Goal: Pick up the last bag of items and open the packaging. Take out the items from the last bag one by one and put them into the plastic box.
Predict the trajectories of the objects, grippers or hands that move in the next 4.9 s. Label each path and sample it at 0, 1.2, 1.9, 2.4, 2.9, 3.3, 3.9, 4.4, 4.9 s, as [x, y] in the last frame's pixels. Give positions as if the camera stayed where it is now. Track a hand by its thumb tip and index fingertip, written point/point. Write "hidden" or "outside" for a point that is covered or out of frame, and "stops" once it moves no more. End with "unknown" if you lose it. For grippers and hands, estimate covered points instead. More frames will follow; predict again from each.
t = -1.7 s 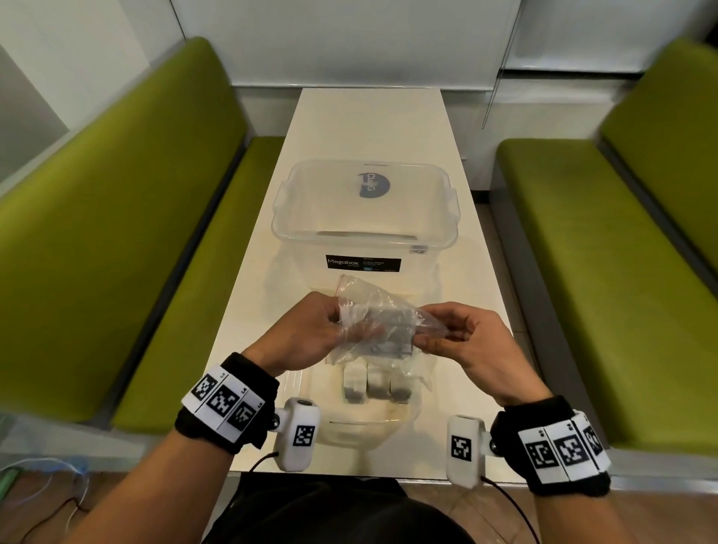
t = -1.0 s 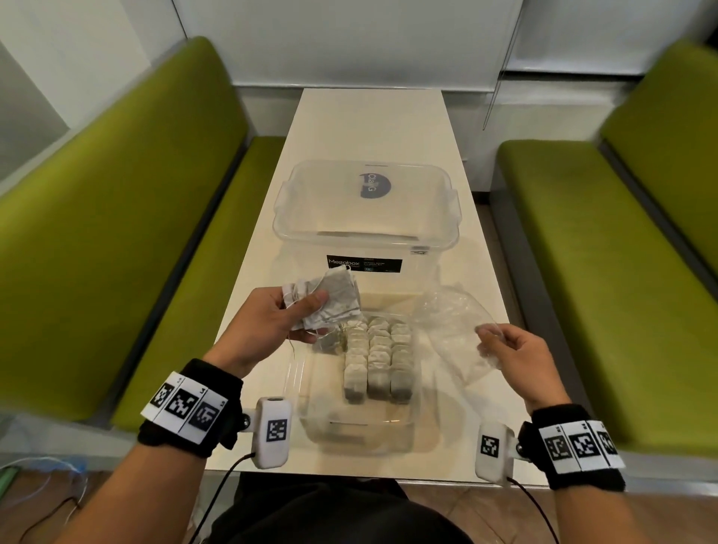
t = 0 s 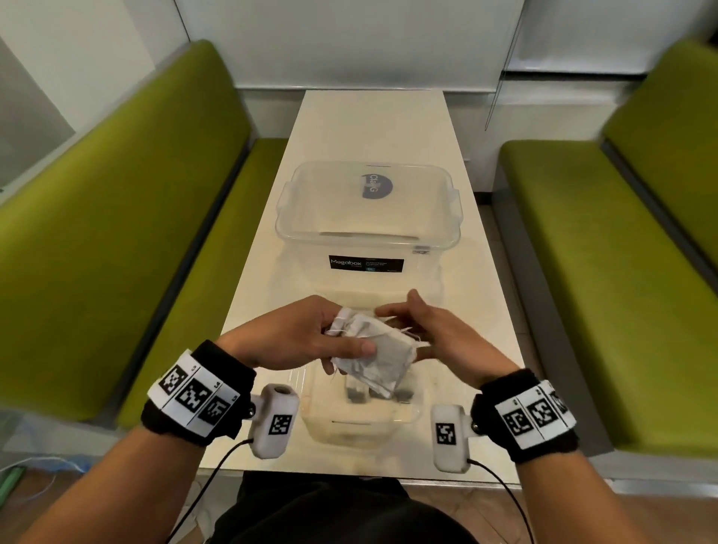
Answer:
bunch of tea bags: [376, 351] [400, 325] [423, 317] [444, 313] [400, 318] [400, 322] [423, 332] stops
white tea bag: hidden [375, 327] [366, 324] [341, 320] [363, 324] [345, 324] [321, 347] [325, 344] [327, 347]
white tea bag: hidden hidden hidden hidden hidden hidden hidden [400, 336] [386, 335]
left hand: [374, 344]/[375, 352] [362, 326]/[357, 314] [353, 325]/[355, 306] [329, 314]/[332, 311] [347, 318]/[347, 310] [342, 305]/[342, 306] [319, 338]/[322, 337] [326, 326]/[322, 328] [348, 310]/[348, 307]
right hand: [409, 291]/[376, 313] [370, 343]/[362, 316] [408, 302]/[396, 301] [431, 309]/[418, 296] [365, 331]/[367, 310] [372, 334]/[373, 317] [413, 341]/[401, 329] [408, 341]/[396, 333] [398, 340]/[392, 325]

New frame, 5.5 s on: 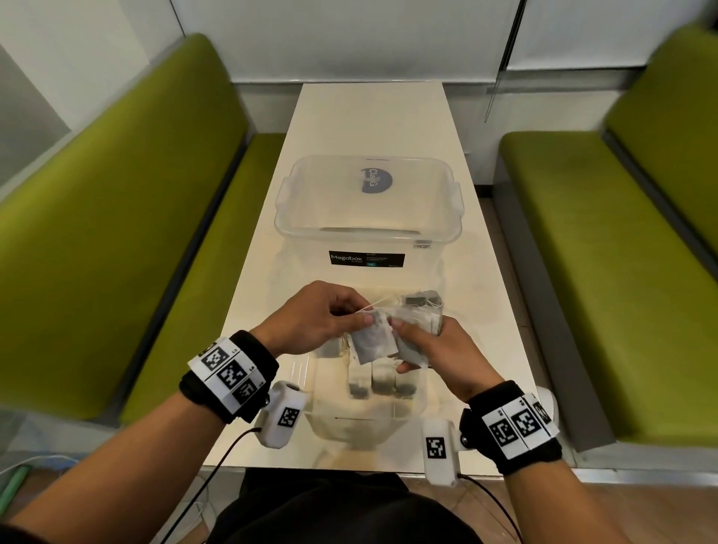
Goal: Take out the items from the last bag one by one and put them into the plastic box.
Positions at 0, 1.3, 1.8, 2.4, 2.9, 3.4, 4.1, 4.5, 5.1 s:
bunch of tea bags: [417, 326] [429, 327] [418, 330] [412, 326] [416, 319] [442, 317] [437, 320] stops
white tea bag: [372, 337] [326, 343] [327, 345] [324, 364] [324, 364] hidden hidden hidden hidden
white tea bag: hidden hidden hidden [390, 345] [372, 338] [324, 349] [331, 363] [329, 370] [328, 362]
left hand: [371, 318]/[372, 315] [318, 326]/[323, 328] [320, 319]/[324, 320] [376, 318]/[375, 307] [363, 328]/[366, 323] [318, 334]/[318, 330] [322, 365]/[330, 344] [325, 377]/[333, 356] [321, 353]/[328, 349]
right hand: [395, 322]/[386, 322] [420, 338]/[401, 326] [408, 347]/[395, 333] [390, 353]/[383, 332] [387, 351]/[385, 331] [414, 331]/[413, 325] [414, 330]/[408, 328] stops

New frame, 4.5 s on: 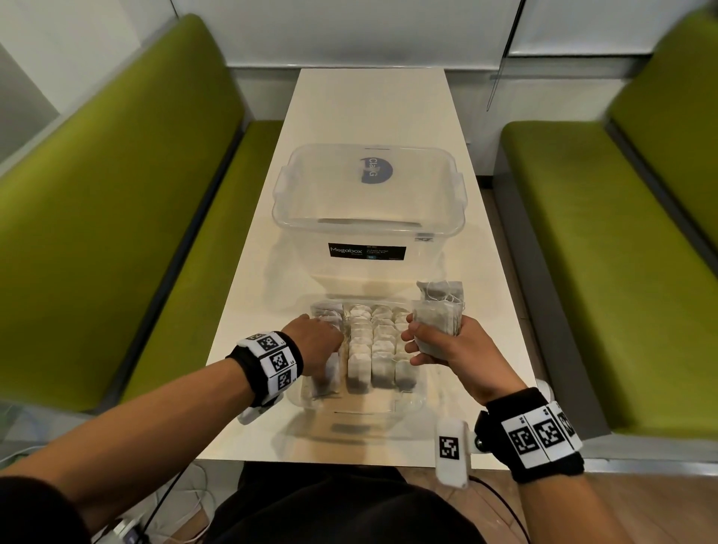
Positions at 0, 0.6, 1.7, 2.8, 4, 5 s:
bunch of tea bags: [438, 315] [439, 316] [438, 315] [437, 317] [428, 314] [461, 314]
white tea bag: [329, 365] [327, 356] [331, 341] [332, 322] hidden hidden
white tea bag: hidden hidden hidden hidden [382, 337] [326, 338]
left hand: [324, 372]/[332, 350] [320, 347]/[327, 343] [333, 332]/[335, 312] [325, 349]/[319, 343] [368, 324]/[368, 313] [323, 326]/[326, 326]
right hand: [413, 325]/[406, 324] [415, 327]/[408, 325] [416, 323]/[408, 326] [414, 325]/[406, 326] [405, 324]/[396, 314] [439, 319]/[429, 311]

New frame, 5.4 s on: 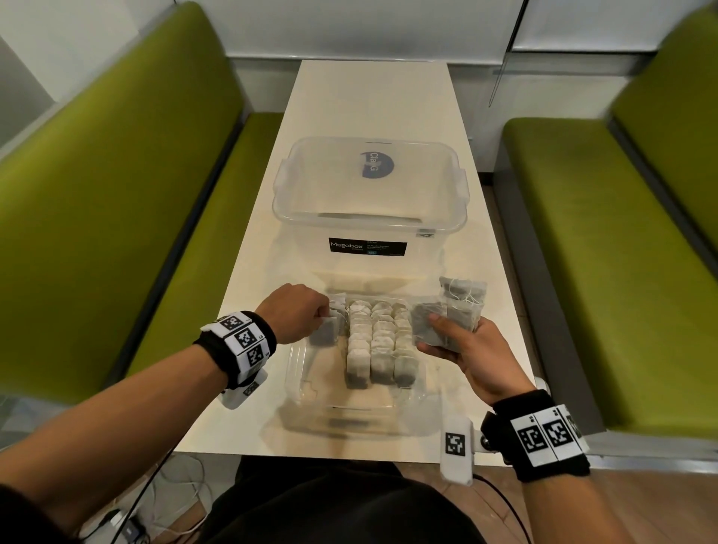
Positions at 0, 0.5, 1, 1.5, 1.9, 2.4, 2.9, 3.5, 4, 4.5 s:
bunch of tea bags: [457, 311] [450, 311] [431, 309] [443, 310] [462, 312] [453, 312] [449, 311] [432, 312] [419, 310] [427, 313]
white tea bag: [426, 322] [418, 324] [390, 330] [372, 321] [317, 301] [322, 335] [323, 337] [322, 348] stops
left hand: [319, 315]/[322, 316] [317, 305]/[322, 294] [370, 314]/[370, 301] [358, 306]/[361, 301] [311, 288]/[311, 288] [319, 333]/[319, 334] [319, 321]/[323, 321] [327, 298]/[327, 296] [388, 316]/[385, 296] [373, 309]/[370, 295]
right hand: [435, 317]/[424, 310] [427, 333]/[416, 319] [402, 336]/[398, 314] [414, 329]/[412, 321] [439, 323]/[431, 320] [431, 327]/[422, 315] [434, 332]/[417, 317] [417, 333]/[404, 317] [387, 337]/[384, 318] [422, 296]/[396, 303]

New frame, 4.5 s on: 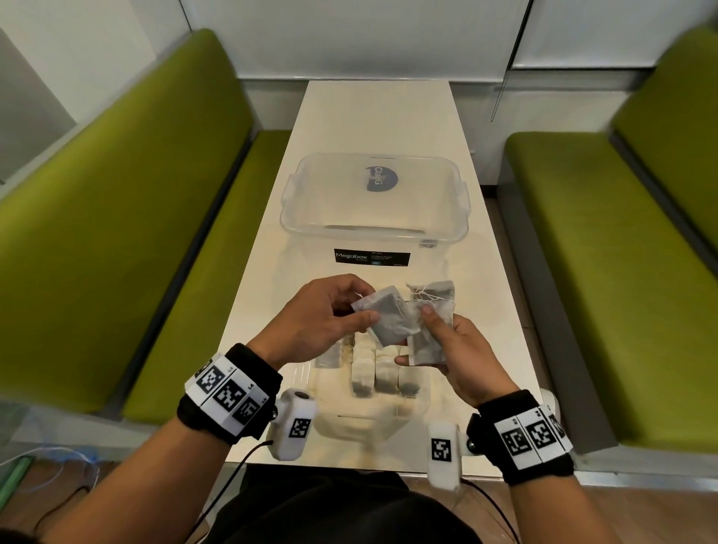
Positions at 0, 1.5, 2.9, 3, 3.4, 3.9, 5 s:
bunch of tea bags: [430, 321] [422, 318] [428, 328] [427, 327] [420, 331] [416, 325] [449, 326]
white tea bag: [386, 315] [368, 327] [325, 351] [326, 352] [327, 358] stops
white tea bag: hidden hidden hidden hidden hidden [398, 344] [335, 281]
left hand: [377, 317]/[373, 304] [360, 310]/[363, 308] [323, 328]/[326, 328] [323, 327]/[327, 327] [333, 319]/[334, 318] [393, 329]/[391, 308] [321, 270]/[322, 269]
right hand: [424, 304]/[400, 311] [394, 331]/[397, 327] [425, 321]/[403, 321] [425, 331]/[402, 323] [415, 340]/[399, 328] [393, 344]/[388, 322] [439, 323]/[426, 336]

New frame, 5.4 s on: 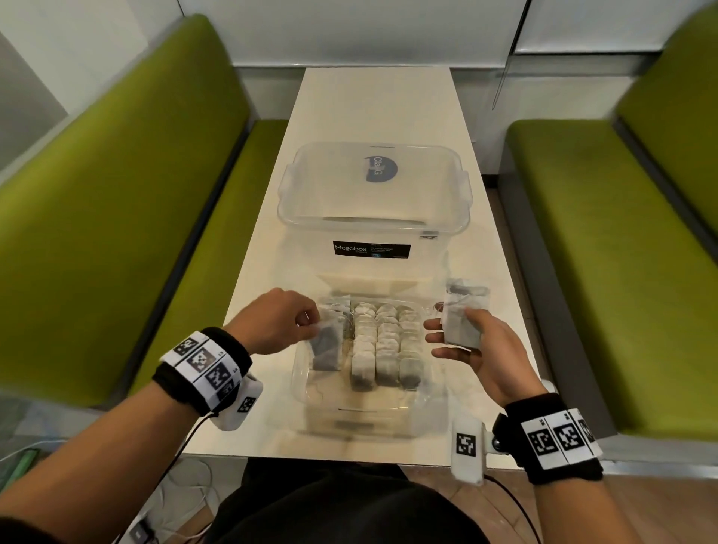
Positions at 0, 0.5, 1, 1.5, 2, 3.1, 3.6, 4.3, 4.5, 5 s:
bunch of tea bags: [464, 314] [458, 312] [453, 312] [454, 311] [454, 309] [455, 311] [434, 320] [414, 310] [420, 311] [452, 319]
white tea bag: [326, 338] [327, 351] [327, 357] [331, 346] [331, 341] [327, 331] [328, 328] hidden hidden hidden
white tea bag: hidden hidden hidden hidden hidden hidden hidden [388, 336] [386, 335] [335, 323]
left hand: [321, 327]/[315, 326] [321, 335]/[320, 336] [321, 331]/[325, 325] [329, 378]/[317, 377] [329, 372]/[319, 360] [330, 362]/[319, 369] [330, 363]/[318, 366] [390, 331]/[381, 310] [379, 330]/[377, 319] [331, 313]/[330, 315]
right hand: [465, 310]/[437, 312] [456, 310]/[432, 313] [452, 311]/[428, 315] [453, 310]/[429, 316] [453, 309]/[428, 313] [453, 310]/[429, 314] [440, 325]/[413, 323] [391, 330]/[387, 322] [414, 304]/[396, 320] [447, 315]/[442, 314]

